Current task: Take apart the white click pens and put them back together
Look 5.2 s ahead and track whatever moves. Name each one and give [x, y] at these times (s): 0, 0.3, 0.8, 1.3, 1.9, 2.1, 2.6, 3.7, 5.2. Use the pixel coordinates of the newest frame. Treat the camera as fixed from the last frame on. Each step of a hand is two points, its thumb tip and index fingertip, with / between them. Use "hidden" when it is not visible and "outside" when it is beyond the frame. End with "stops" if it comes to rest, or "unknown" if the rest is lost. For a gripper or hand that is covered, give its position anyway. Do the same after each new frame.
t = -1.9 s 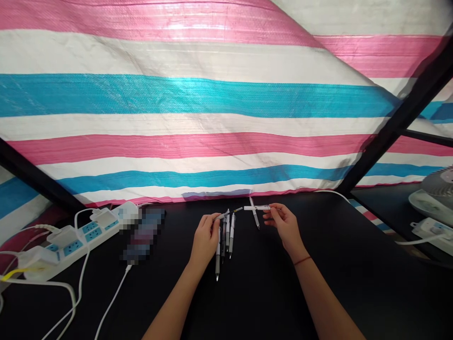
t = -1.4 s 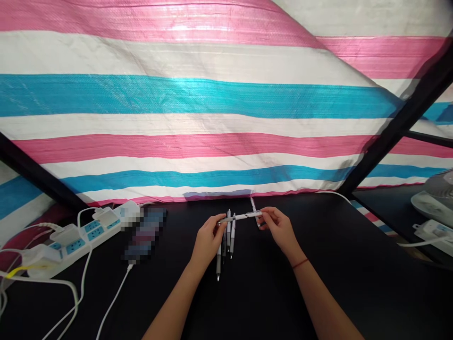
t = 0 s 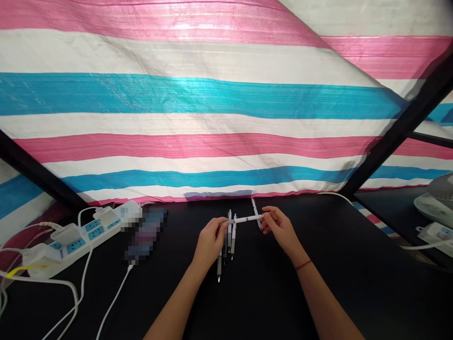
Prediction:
white click pen with grey grip: [243, 219] [244, 221] [245, 222] [254, 228] stops
left hand: [226, 224]/[230, 221] [228, 226]/[231, 222] [228, 226]/[232, 223] [246, 243]/[250, 240] [248, 245]/[253, 246] [248, 247]/[252, 249] [248, 246]/[248, 243] [247, 247]/[248, 242] [249, 247]/[251, 245]
right hand: [265, 214]/[262, 213] [265, 214]/[264, 223] [265, 214]/[264, 220] [261, 216]/[265, 204] [258, 219]/[264, 212] [259, 219]/[264, 214] [257, 220]/[259, 209] stops

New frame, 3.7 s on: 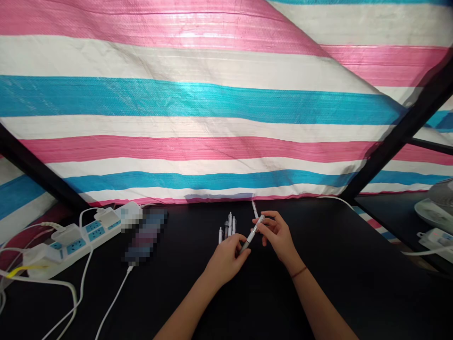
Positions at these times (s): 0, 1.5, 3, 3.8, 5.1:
white click pen with grey grip: [252, 234] [254, 235] [263, 218] stops
white click pen with grey grip: [234, 227] [234, 227] [234, 227] [234, 227] [243, 228]
left hand: [247, 250]/[248, 245] [249, 251]/[251, 249] [244, 246]/[243, 241] [237, 245]/[233, 246] [233, 231]/[236, 233]
right hand: [259, 224]/[261, 215] [258, 224]/[261, 214] [269, 219]/[268, 222] [265, 222]/[263, 226] [262, 217]/[259, 228]

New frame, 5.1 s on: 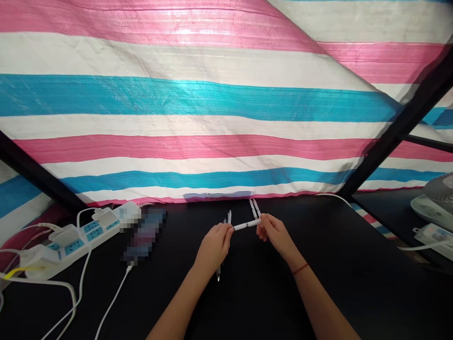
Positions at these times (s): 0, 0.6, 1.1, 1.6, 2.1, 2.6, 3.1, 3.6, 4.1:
white click pen with grey grip: [241, 226] [242, 224] [242, 226] [243, 226] [250, 216] [262, 207] [259, 212] [245, 219] [245, 221]
left hand: [231, 230]/[235, 231] [231, 228]/[234, 230] [232, 229]/[234, 231] [232, 230]/[236, 232] [226, 225]/[231, 230] [220, 221]/[220, 213] [220, 220]/[219, 216] [228, 225]/[229, 222] [228, 225]/[229, 222]
right hand: [260, 215]/[258, 226] [261, 216]/[258, 216] [262, 215]/[263, 226] [262, 216]/[263, 223] [269, 212]/[268, 215] [275, 209]/[272, 215] [277, 208]/[274, 209] [268, 212]/[264, 212] [267, 211]/[267, 223]

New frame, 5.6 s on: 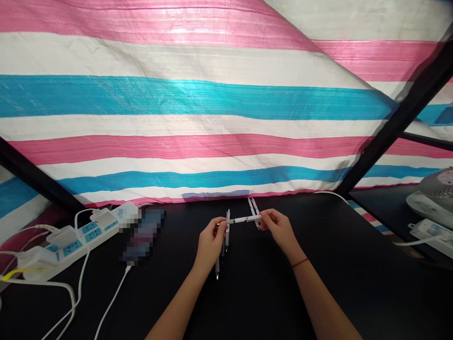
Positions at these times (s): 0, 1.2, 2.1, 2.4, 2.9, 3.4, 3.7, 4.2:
white click pen with grey grip: [241, 219] [241, 221] [245, 226] [248, 229] [249, 231] stops
left hand: [225, 223]/[227, 222] [225, 225]/[227, 221] [241, 233]/[244, 238] [248, 240]/[252, 244] [248, 241]/[249, 246] [249, 242]/[251, 247] stops
right hand: [262, 212]/[260, 217] [263, 213]/[265, 226] [256, 217]/[258, 210] [252, 223]/[255, 209] [251, 223]/[253, 214] [251, 222]/[254, 213] [252, 222]/[253, 214] [252, 222]/[254, 218]

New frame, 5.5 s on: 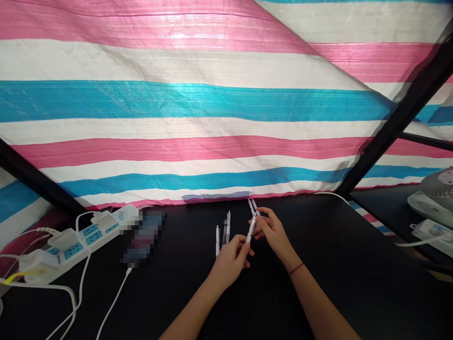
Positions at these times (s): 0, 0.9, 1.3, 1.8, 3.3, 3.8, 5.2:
white click pen with grey grip: [250, 233] [233, 219] [264, 213] [260, 213] [260, 209] stops
white click pen with grey grip: [228, 229] [228, 229] [228, 229] [228, 228] [240, 227] stops
left hand: [251, 243]/[252, 245] [237, 230]/[237, 225] [229, 234]/[231, 224] [230, 235]/[226, 232] [233, 231]/[234, 228] stops
right hand: [257, 216]/[256, 211] [240, 238]/[238, 241] [268, 219]/[270, 227] [265, 220]/[266, 226] [259, 215]/[262, 232] [257, 220]/[255, 220] [260, 217]/[260, 224]

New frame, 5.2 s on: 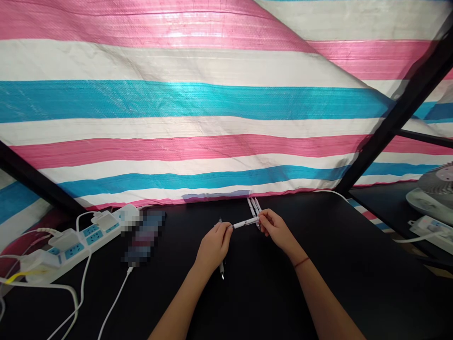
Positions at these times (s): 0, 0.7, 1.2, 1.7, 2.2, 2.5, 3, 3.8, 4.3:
white click pen with grey grip: [241, 224] [242, 224] [242, 224] [242, 224] [241, 224] [246, 214] [249, 206] [250, 210] [250, 212]
left hand: [230, 230]/[234, 228] [230, 230]/[233, 229] [230, 230]/[233, 230] [229, 229]/[232, 230] [228, 228]/[231, 228] [221, 224]/[223, 224] [217, 221]/[221, 218] [218, 221]/[221, 218] [219, 221]/[224, 224]
right hand: [259, 215]/[260, 222] [259, 216]/[260, 220] [261, 213]/[263, 223] [260, 213]/[261, 222] [257, 219]/[255, 220] [263, 213]/[261, 215] [263, 213]/[262, 210] [267, 210]/[266, 211] [267, 209]/[266, 212]

